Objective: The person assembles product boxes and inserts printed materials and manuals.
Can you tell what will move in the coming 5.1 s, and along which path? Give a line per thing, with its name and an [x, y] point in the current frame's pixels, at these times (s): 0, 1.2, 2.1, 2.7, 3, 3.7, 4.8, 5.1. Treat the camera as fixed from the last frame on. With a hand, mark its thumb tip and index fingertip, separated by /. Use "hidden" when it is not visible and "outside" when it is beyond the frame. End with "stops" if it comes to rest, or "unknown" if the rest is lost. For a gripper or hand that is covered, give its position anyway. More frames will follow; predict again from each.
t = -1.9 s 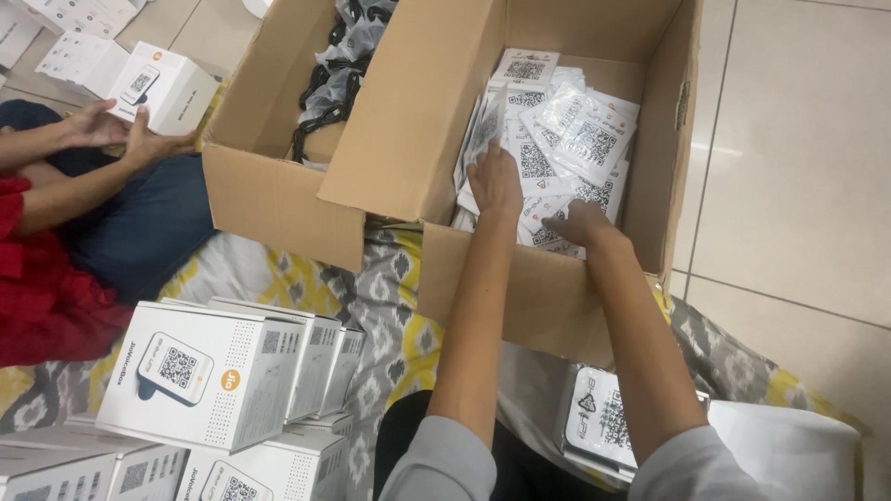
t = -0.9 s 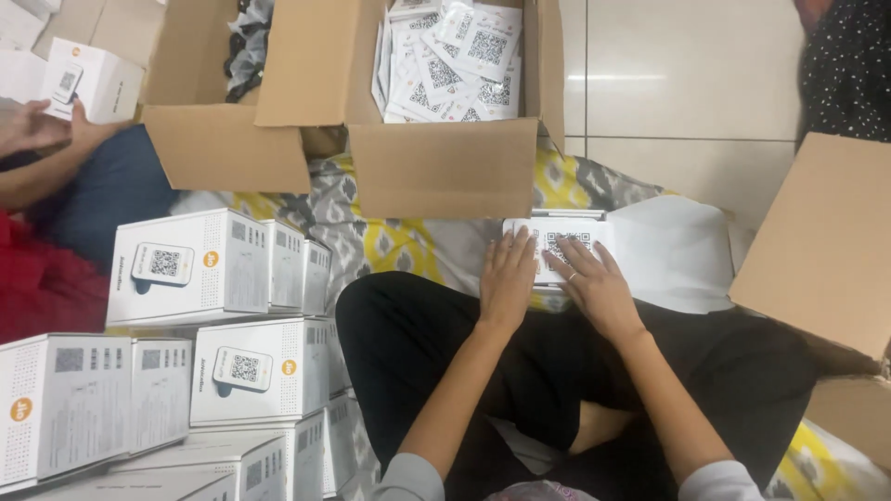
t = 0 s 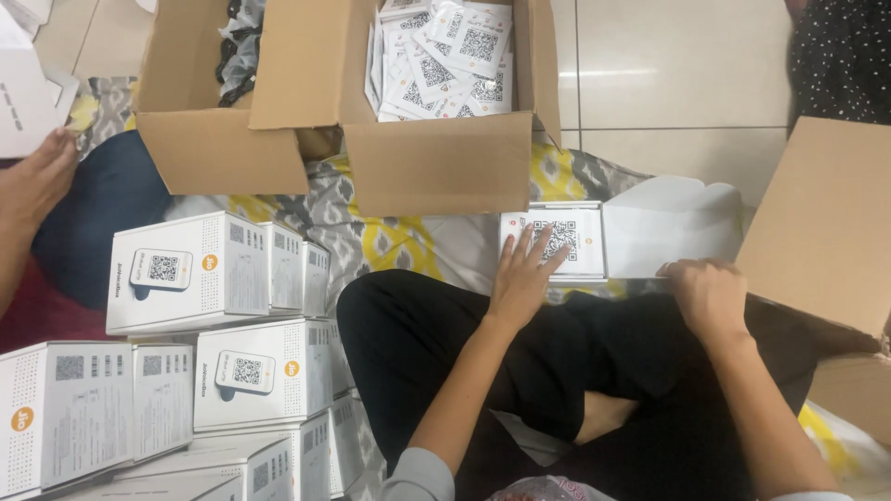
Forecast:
white Jio product box: [557, 245] [553, 241] [587, 219] [592, 224] [596, 230] [597, 234] [587, 223] [582, 225]
printed QR code card: [551, 242] [503, 246] hidden hidden hidden hidden hidden hidden
left hand: [544, 271]/[567, 246] [557, 295]/[539, 268] [553, 247]/[535, 222] [546, 228]/[541, 205] [554, 245]/[545, 219] [573, 255]/[546, 208] [557, 217]/[547, 196] [559, 214]/[544, 198]
right hand: [677, 274]/[668, 278] [604, 202]/[585, 213] [616, 257]/[611, 262] [596, 259]/[622, 236] [598, 263]/[617, 239] [601, 273]/[629, 242] [607, 240]/[623, 216] [614, 230]/[627, 209]

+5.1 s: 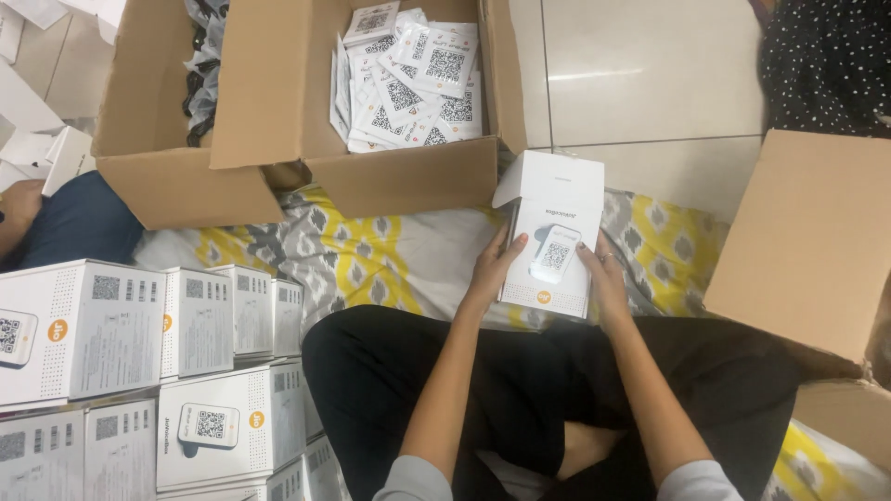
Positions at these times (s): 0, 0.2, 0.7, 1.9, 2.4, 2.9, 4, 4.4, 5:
white Jio product box: [553, 245] [564, 250] [564, 258] [561, 286] [559, 283] [556, 286] [556, 247] [549, 241] [673, 301]
left hand: [526, 237]/[513, 218] [526, 245]/[520, 225] [535, 236]/[512, 207] [526, 258]/[525, 224] [528, 253]/[534, 242] [555, 260]/[553, 253] [575, 267]/[531, 207] [503, 232]/[508, 237] [585, 296]/[581, 277]
right hand: [584, 249]/[598, 225] [593, 249]/[597, 237] [597, 251]/[606, 232] [604, 287]/[613, 242] [600, 280]/[603, 244] [573, 285]/[572, 250] [607, 247]/[592, 233] [592, 254]/[573, 249] [760, 360]/[758, 307]

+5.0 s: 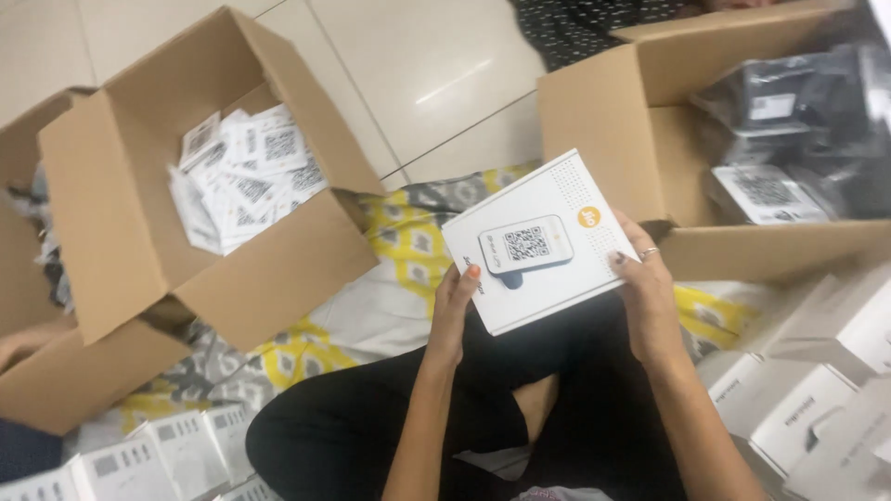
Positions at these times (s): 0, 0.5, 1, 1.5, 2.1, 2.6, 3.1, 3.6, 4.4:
white Jio product box: [540, 242] [842, 354] outside outside outside hidden hidden hidden hidden
white Jio product box: outside outside outside outside outside outside outside outside [285, 336]
left hand: [474, 270]/[479, 255] [682, 321]/[676, 297] outside outside outside [564, 293]/[558, 174] outside outside [180, 453]/[218, 385]
right hand: [615, 259]/[607, 217] outside outside outside outside [780, 358]/[711, 253] outside outside/[48, 476] [349, 390]/[300, 304]

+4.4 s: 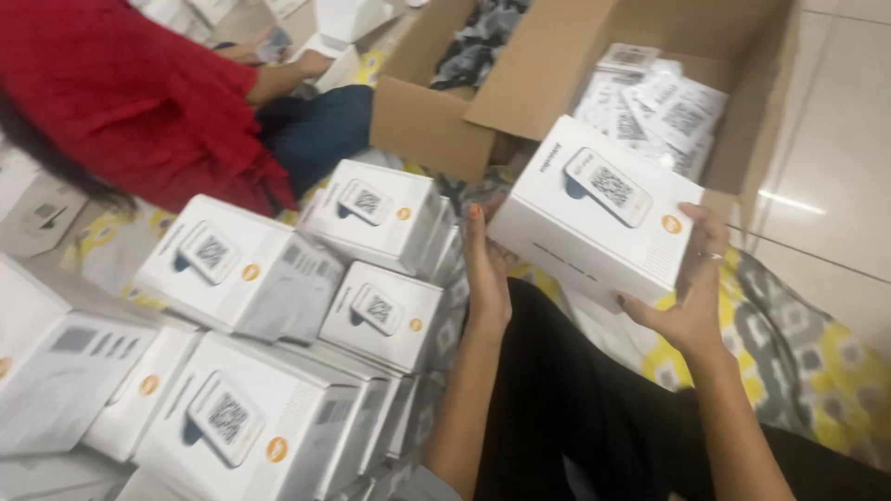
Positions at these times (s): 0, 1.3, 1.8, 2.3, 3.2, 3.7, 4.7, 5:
white Jio product box: [596, 216] [703, 307] [748, 306] [730, 303] [702, 312] stops
left hand: [471, 214]/[499, 200] [663, 309]/[654, 311] [701, 354]/[703, 312] [694, 346]/[680, 304] [628, 317]/[617, 321] [674, 301]/[668, 276] [697, 325]/[682, 295] [701, 313]/[686, 292]
right hand: [620, 296]/[683, 207] [651, 341]/[720, 315] [700, 319]/[755, 307] [756, 326]/[768, 299] [877, 344]/[866, 326] unknown

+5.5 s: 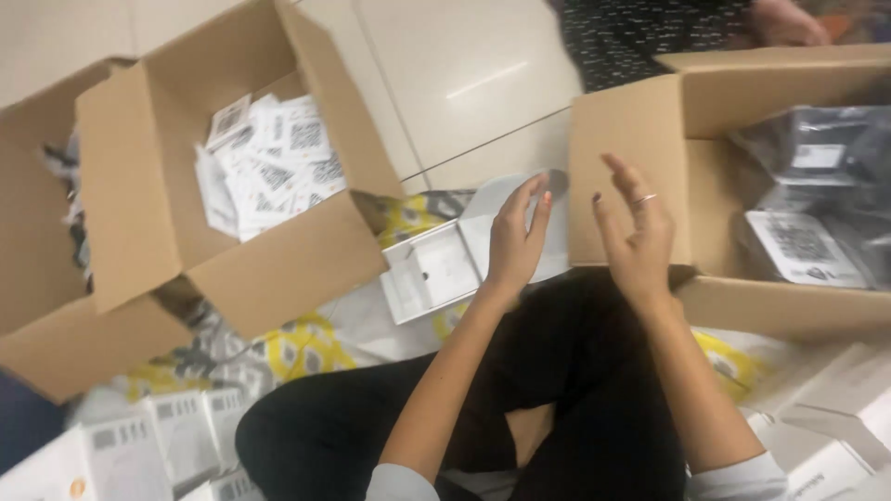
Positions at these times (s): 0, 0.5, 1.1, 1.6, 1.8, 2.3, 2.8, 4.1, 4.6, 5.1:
plastic-wrapped QR speaker device: [805, 248] [758, 250] [775, 266] [744, 274] [737, 264] [766, 217] [535, 193] [440, 245] [438, 254] [441, 253]
left hand: [550, 199]/[545, 178] [690, 284]/[681, 267] [722, 282]/[700, 272] [727, 283]/[705, 275] [708, 272]/[709, 244] [769, 245]/[787, 201] [499, 219]/[479, 193] [449, 272]/[404, 238] [438, 262]/[413, 233] [435, 259]/[416, 230]
right hand: [598, 202]/[610, 166] [718, 242]/[773, 252] [765, 243]/[812, 262] [757, 245]/[774, 271] [713, 233]/[734, 241] [765, 211]/[765, 221] [592, 177]/[593, 154] [455, 261]/[471, 224] [441, 253]/[438, 224] [441, 263]/[442, 226]

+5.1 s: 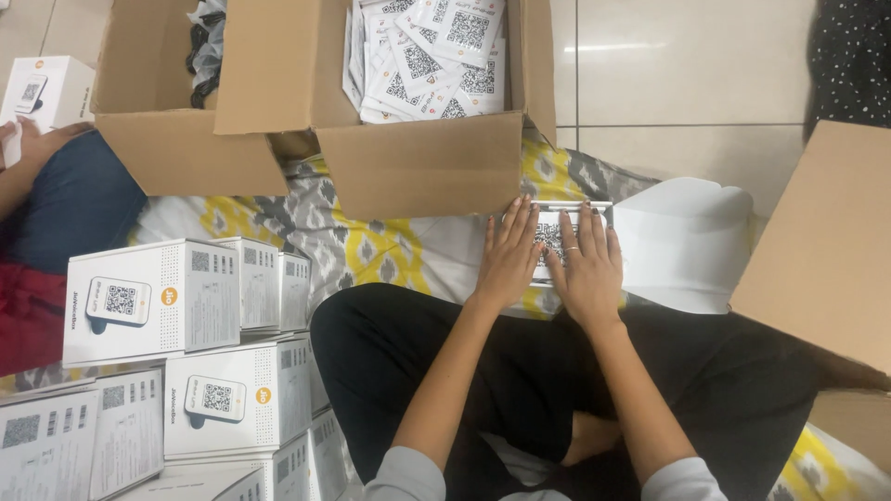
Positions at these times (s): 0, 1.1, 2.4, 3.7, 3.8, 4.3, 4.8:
plastic-wrapped QR speaker device: [557, 242] [552, 261] [552, 261] [552, 261] [552, 261] hidden hidden
printed QR code card: hidden hidden [425, 84] [420, 37] [434, 79] [567, 264] [564, 253]
left hand: [542, 243]/[534, 205] [420, 117]/[412, 113] [419, 112]/[411, 86] [447, 106]/[448, 78] [458, 141]/[462, 113] [535, 280]/[533, 280] [564, 282]/[551, 271]
right hand: [550, 251]/[566, 213] [450, 119]/[456, 119] [431, 144]/[431, 99] [467, 75]/[455, 32] [484, 110]/[465, 78] [619, 284]/[585, 258] [582, 291]/[570, 255]

